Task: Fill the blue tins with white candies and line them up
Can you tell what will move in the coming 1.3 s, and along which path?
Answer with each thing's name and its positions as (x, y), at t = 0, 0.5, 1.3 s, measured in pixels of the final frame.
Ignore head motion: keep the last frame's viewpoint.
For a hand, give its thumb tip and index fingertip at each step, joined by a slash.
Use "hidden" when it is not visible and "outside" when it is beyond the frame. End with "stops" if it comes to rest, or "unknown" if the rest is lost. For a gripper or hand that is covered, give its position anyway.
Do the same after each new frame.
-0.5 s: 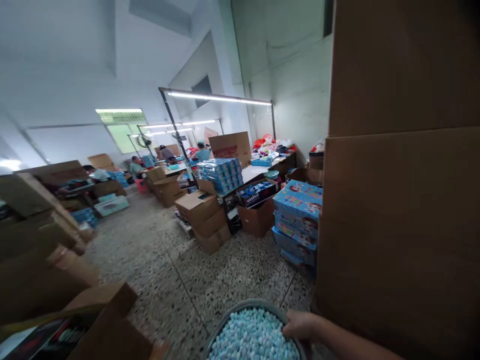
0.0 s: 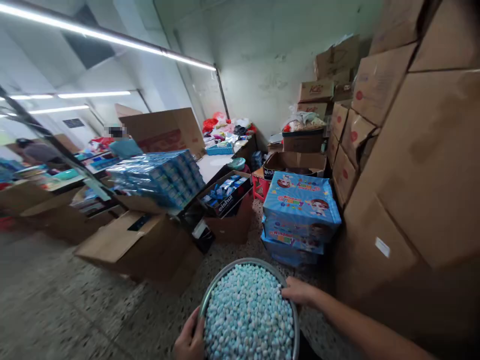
round steel bowl: (249, 316) (221, 219) (222, 179)
right hand: (283, 297)/(284, 300) (241, 208)/(242, 208) (236, 174)/(236, 174)

